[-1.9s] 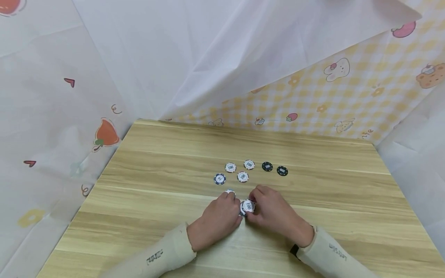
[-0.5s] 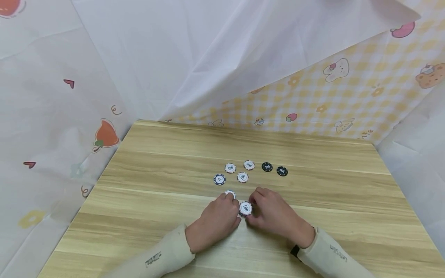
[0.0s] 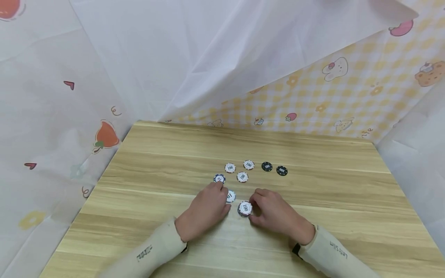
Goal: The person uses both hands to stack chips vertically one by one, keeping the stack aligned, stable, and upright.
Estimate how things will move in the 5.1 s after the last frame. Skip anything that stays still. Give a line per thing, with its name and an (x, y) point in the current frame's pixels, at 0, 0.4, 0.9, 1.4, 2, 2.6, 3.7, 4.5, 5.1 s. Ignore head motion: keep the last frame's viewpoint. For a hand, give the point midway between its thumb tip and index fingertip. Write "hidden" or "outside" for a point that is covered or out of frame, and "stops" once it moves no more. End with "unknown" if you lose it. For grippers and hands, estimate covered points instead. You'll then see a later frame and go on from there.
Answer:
white poker chip marked 10: (230, 196) (230, 196) (231, 197) (230, 197) (229, 198) (231, 199) (240, 205) (246, 207) (246, 207)
left hand: (223, 202) (225, 200) (224, 200) (222, 201) (222, 201) (226, 203) (235, 208) (240, 210) (241, 209)

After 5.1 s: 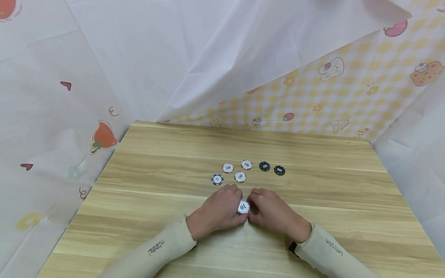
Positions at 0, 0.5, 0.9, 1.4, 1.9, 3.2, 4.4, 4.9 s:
blue-rimmed poker chip: (217, 179) (217, 179) (218, 179) (218, 180) (219, 181) (221, 186) (229, 194) (234, 199)
left hand: (239, 209) (232, 205) (220, 186) (215, 181) (212, 186) (215, 191) (223, 197) (229, 202)

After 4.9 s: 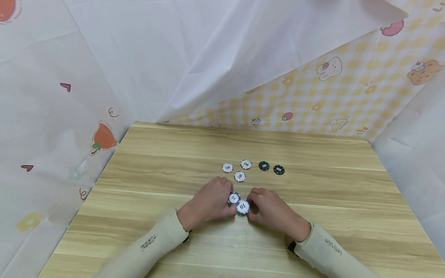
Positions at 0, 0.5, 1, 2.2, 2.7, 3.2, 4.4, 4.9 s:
blue-rimmed poker chip: (234, 198) (239, 203) (242, 206) stops
left hand: (228, 202) (233, 207) (237, 209) (233, 210) stops
right hand: (246, 210) (246, 210) (246, 210) (250, 207) (265, 188) (279, 173) stops

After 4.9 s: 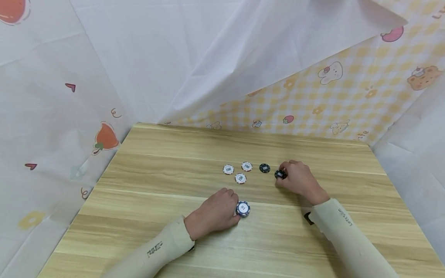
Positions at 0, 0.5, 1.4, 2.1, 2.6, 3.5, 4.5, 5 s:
black poker chip: (280, 175) (279, 177) (274, 183) (268, 187) (264, 192) (257, 198) (248, 205) (244, 207)
right hand: (278, 176) (277, 179) (272, 185) (267, 189) (263, 193) (256, 201) (245, 207) (243, 210)

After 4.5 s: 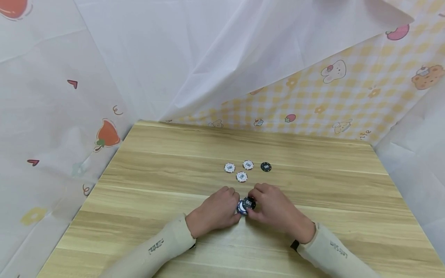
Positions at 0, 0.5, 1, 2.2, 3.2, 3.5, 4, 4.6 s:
right hand: (246, 205) (244, 208) (242, 208) (264, 179) (265, 168) (265, 171) (266, 172) (264, 176)

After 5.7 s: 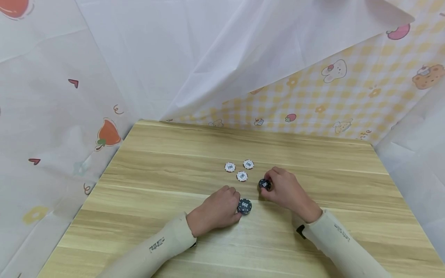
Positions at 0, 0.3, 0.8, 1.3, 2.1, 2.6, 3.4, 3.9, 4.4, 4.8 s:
black poker chip: (265, 185) (264, 185) (261, 191) (256, 195) (249, 202) (247, 204) stops
left hand: (234, 209) (234, 209) (235, 209) (235, 209) (235, 209) (235, 209) (235, 209) (233, 209) (229, 200) (231, 185)
right hand: (263, 186) (262, 188) (258, 193) (253, 198) (246, 204) (244, 206) (244, 207) (246, 210) stops

